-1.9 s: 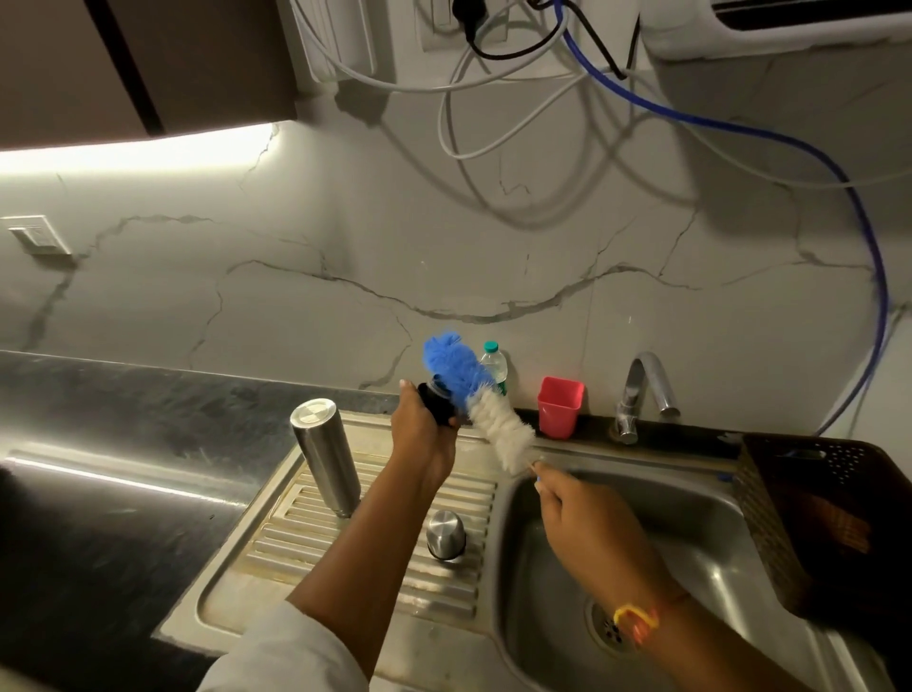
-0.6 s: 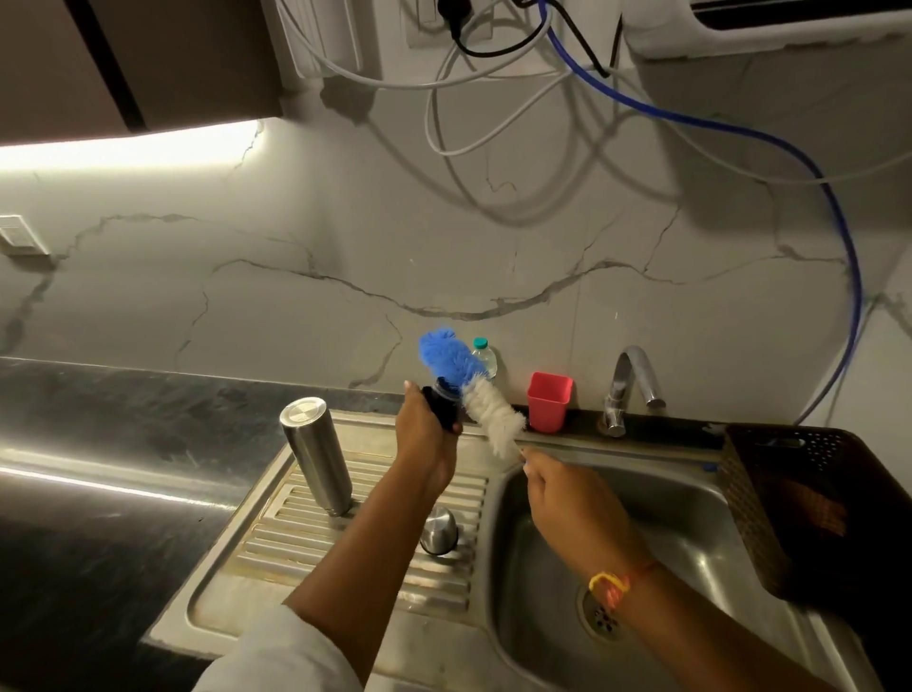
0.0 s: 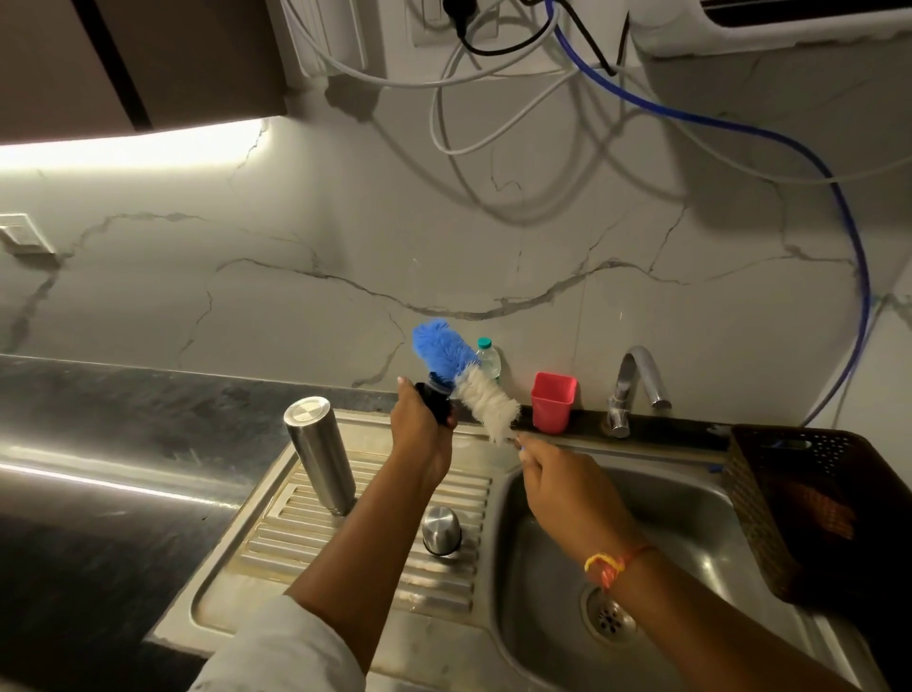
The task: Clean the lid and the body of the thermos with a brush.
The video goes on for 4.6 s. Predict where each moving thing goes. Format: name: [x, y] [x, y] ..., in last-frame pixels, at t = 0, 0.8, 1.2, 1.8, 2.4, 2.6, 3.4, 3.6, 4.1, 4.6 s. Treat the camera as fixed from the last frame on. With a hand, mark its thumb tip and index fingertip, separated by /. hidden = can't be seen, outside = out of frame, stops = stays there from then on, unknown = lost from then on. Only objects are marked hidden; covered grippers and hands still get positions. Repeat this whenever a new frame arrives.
blue and white bottle brush: [479, 391] [480, 402] [471, 406] [449, 408] [439, 381] [452, 373] [454, 360] [447, 377] [449, 372] [474, 359]
black thermos stopper lid: [433, 398] [421, 397] [405, 393] [396, 393] [424, 396] [413, 374] [425, 375] [407, 372] [412, 374] [442, 372]
left hand: [403, 382]/[431, 387] [398, 379]/[418, 397] [401, 381]/[411, 386] [395, 368]/[420, 369] [405, 354]/[431, 360] [400, 357]/[425, 360] [406, 356]/[430, 359] [403, 355]/[429, 357] [405, 354]/[430, 358] [425, 354]/[447, 360]
right hand: [521, 447]/[512, 426] [523, 461]/[514, 443] [520, 469]/[511, 447] [501, 462]/[490, 453] [495, 437]/[482, 434] [494, 426]/[480, 423] [494, 419]/[482, 421] [496, 424]/[483, 425] [492, 433]/[480, 427] [511, 414]/[499, 408]

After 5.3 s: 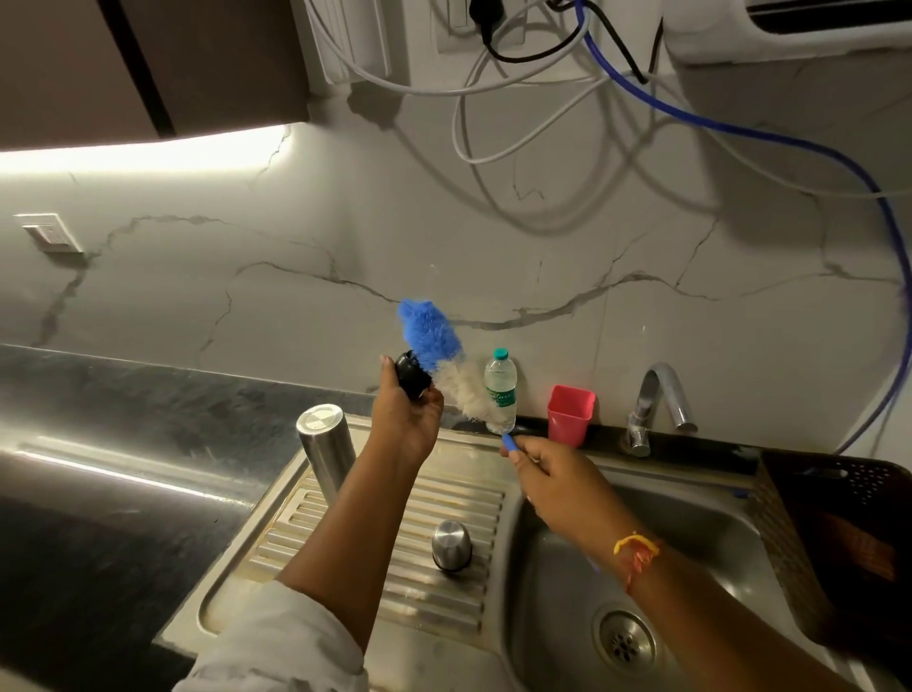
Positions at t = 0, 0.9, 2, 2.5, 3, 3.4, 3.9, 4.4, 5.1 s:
blue and white bottle brush: [459, 382] [443, 397] [444, 382] [447, 390] [454, 387] [451, 397] [469, 387] [468, 384] [466, 362]
black thermos stopper lid: [412, 374] [388, 376] [398, 374] [404, 379] [397, 381] [396, 378] [400, 376] [427, 365] [420, 365]
left hand: [391, 355]/[422, 362] [384, 351]/[412, 347] [398, 372]/[413, 362] [401, 377]/[418, 372] [397, 377]/[408, 386] [398, 374]/[416, 378] [383, 372]/[407, 373] [423, 372]/[428, 359] [413, 376]/[417, 366]
right hand: [512, 448]/[497, 440] [501, 453]/[495, 452] [497, 450]/[484, 456] [502, 466]/[489, 484] [520, 448]/[510, 456] [516, 456]/[509, 466] [526, 454]/[519, 472] [516, 457]/[505, 478] [510, 431]/[498, 456]

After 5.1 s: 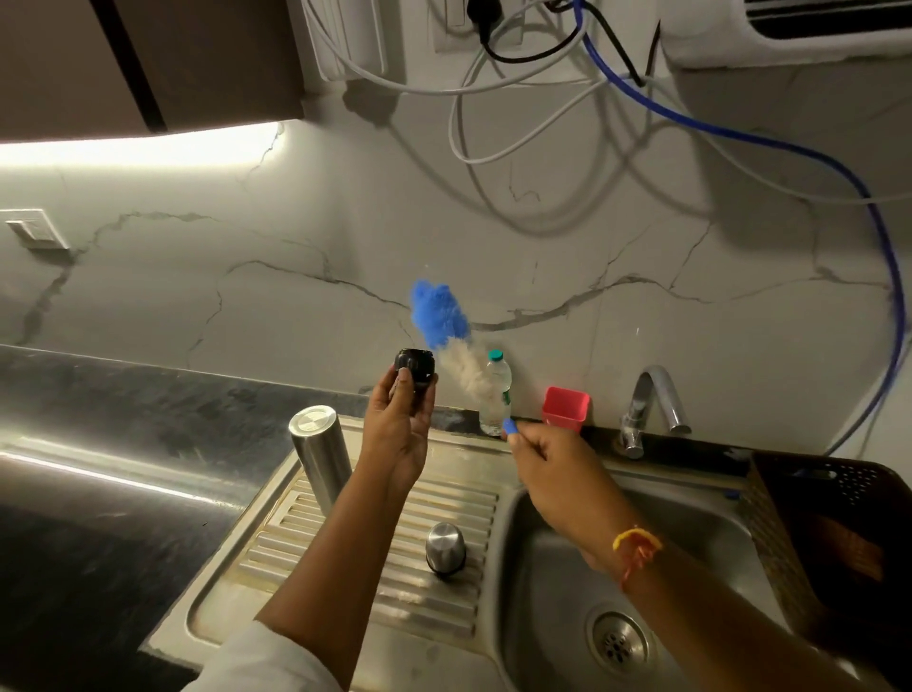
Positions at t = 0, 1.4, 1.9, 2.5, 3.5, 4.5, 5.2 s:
blue and white bottle brush: [462, 364] [465, 388] [466, 382] [461, 390] [473, 374] [451, 389] [452, 371]
black thermos stopper lid: [415, 367] [426, 395] [440, 396] [405, 377] [427, 379] [406, 382] [400, 356]
left hand: [408, 378]/[411, 368] [414, 400]/[422, 384] [432, 403]/[429, 385] [420, 388]/[403, 370] [441, 394]/[421, 368] [402, 361]/[409, 368] [386, 366]/[406, 359]
right hand: [506, 433]/[494, 459] [528, 443]/[513, 446] [525, 435]/[518, 448] [521, 448]/[510, 435] [533, 435]/[523, 422] [511, 456]/[503, 418] [500, 458]/[476, 462]

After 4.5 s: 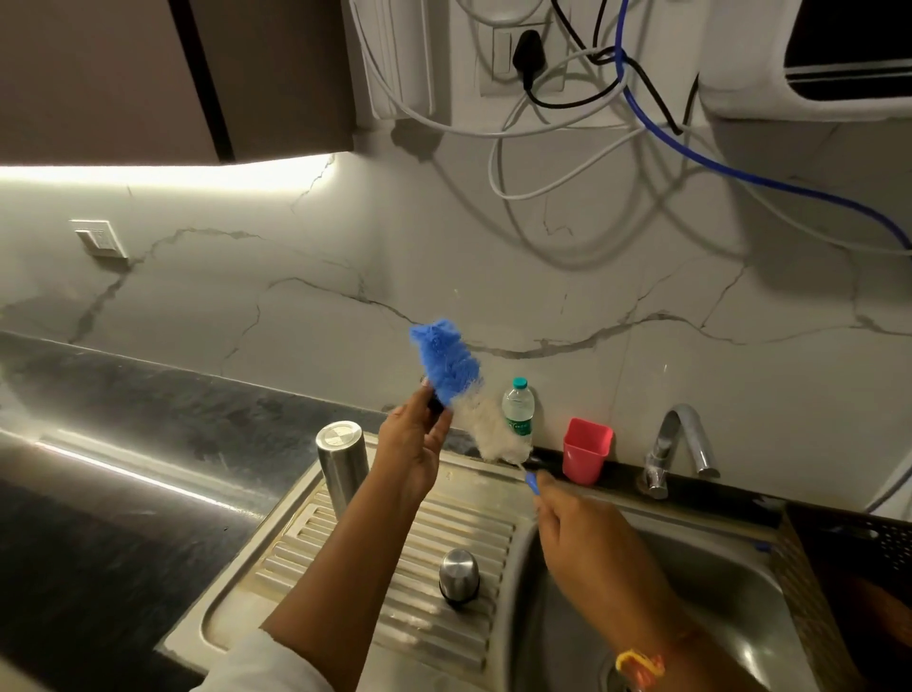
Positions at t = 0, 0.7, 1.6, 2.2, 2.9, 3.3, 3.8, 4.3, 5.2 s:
blue and white bottle brush: [479, 415] [482, 397] [479, 415] [495, 446] [462, 523] [466, 534] [455, 531] [451, 532] [523, 491]
black thermos stopper lid: [433, 404] [428, 378] [442, 423] [414, 473] [414, 547] [427, 563] stops
stainless steel thermos body: [345, 469] [345, 469] [345, 469] [345, 469] [345, 469] [345, 469] [345, 469] [339, 473] [377, 433]
left hand: [431, 384]/[436, 390] [415, 388]/[434, 381] [440, 439]/[418, 400] [413, 482]/[393, 452] [423, 561]/[401, 531] [426, 580]/[415, 538] [420, 596]/[390, 534] [367, 521]/[317, 495] [396, 425]/[396, 431]
right hand: [536, 486]/[529, 447] [524, 488]/[500, 490] [535, 474]/[525, 491] [543, 503]/[538, 496] [496, 583]/[491, 578] [492, 600]/[495, 591] [477, 601]/[482, 587] [475, 609]/[479, 592] [559, 611]/[556, 582]

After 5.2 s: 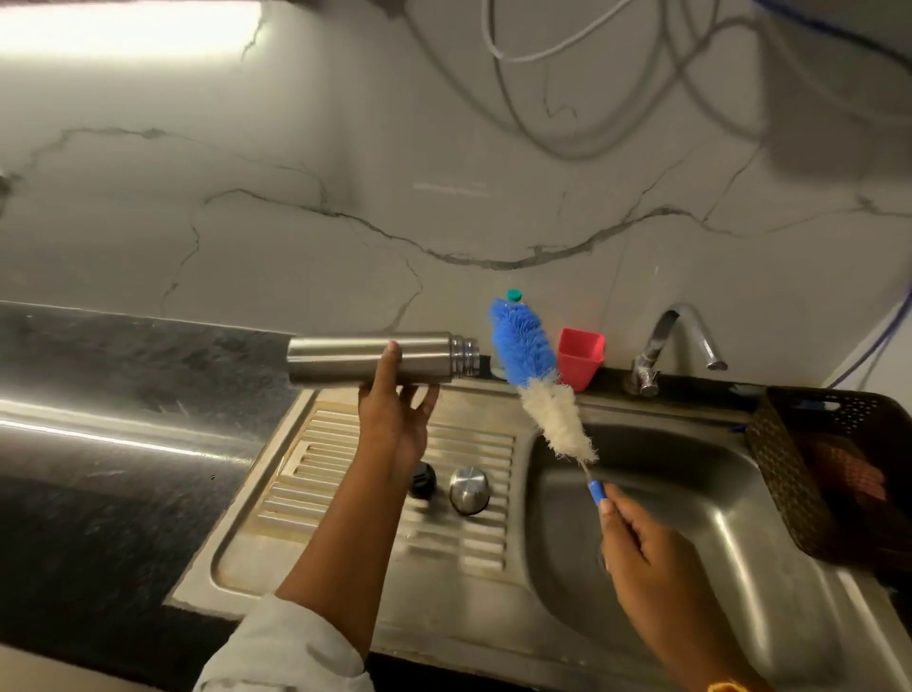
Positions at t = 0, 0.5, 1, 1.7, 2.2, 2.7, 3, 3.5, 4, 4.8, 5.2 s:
blue and white bottle brush: [550, 402] [648, 393] [622, 367] [546, 335] [559, 323] [573, 294] [559, 312] [525, 323] [542, 332] [523, 311] [514, 325]
stainless steel thermos body: [382, 358] [507, 381] [487, 362] [425, 321] [415, 313] [468, 318] [464, 336] [418, 334] [420, 325] [440, 325] [433, 323]
left hand: [400, 348]/[396, 355] [520, 356]/[503, 363] [497, 322]/[471, 339] [442, 290]/[432, 307] [411, 287]/[419, 301] [449, 301]/[470, 305] [447, 317]/[467, 325] [445, 325]/[432, 325] [448, 325]/[428, 312] [467, 314]/[438, 307] [455, 307]/[428, 304]
right hand: [602, 511]/[591, 484] [722, 513]/[700, 472] [696, 459]/[672, 420] [609, 426]/[587, 409] [606, 418]/[575, 416] [616, 401]/[570, 397] [622, 404]/[583, 411] [594, 417]/[572, 413] [599, 425]/[573, 414] [580, 412]/[559, 378] [577, 420]/[554, 392]

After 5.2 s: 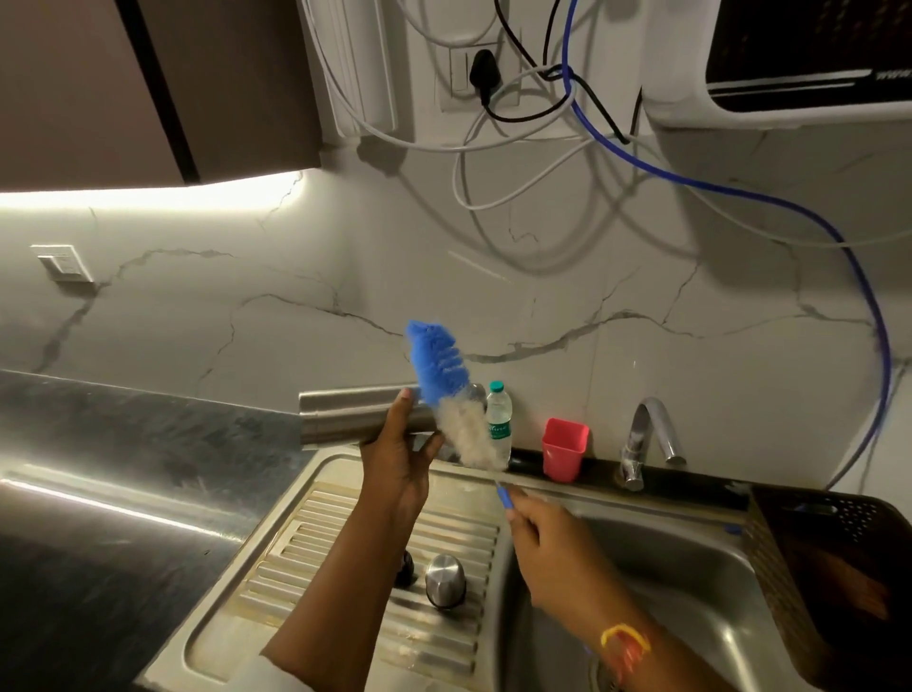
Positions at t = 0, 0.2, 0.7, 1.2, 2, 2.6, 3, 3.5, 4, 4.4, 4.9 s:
blue and white bottle brush: [459, 417] [463, 405] [451, 390] [458, 381] [477, 387] [489, 411] [487, 407] [496, 416] [470, 421] [468, 429] [454, 425]
stainless steel thermos body: [388, 414] [398, 408] [392, 396] [399, 381] [433, 399] [453, 412] [449, 409] [458, 414] [463, 399] [453, 398] [438, 386]
left hand: [415, 399]/[398, 395] [422, 399]/[406, 393] [404, 384]/[392, 386] [380, 370]/[384, 378] [400, 389]/[366, 386] [418, 407]/[392, 417] [414, 405]/[391, 406] [416, 411]/[401, 415] [394, 401]/[399, 408] [384, 400]/[390, 407] [383, 390]/[388, 397]
right hand: [509, 507]/[496, 480] [505, 501]/[493, 478] [506, 459]/[500, 436] [510, 452]/[504, 431] [526, 460]/[518, 436] [536, 487]/[527, 459] [531, 478]/[519, 460] [546, 488]/[534, 469] [532, 501]/[520, 469] [530, 508]/[516, 485] [509, 489]/[499, 485]

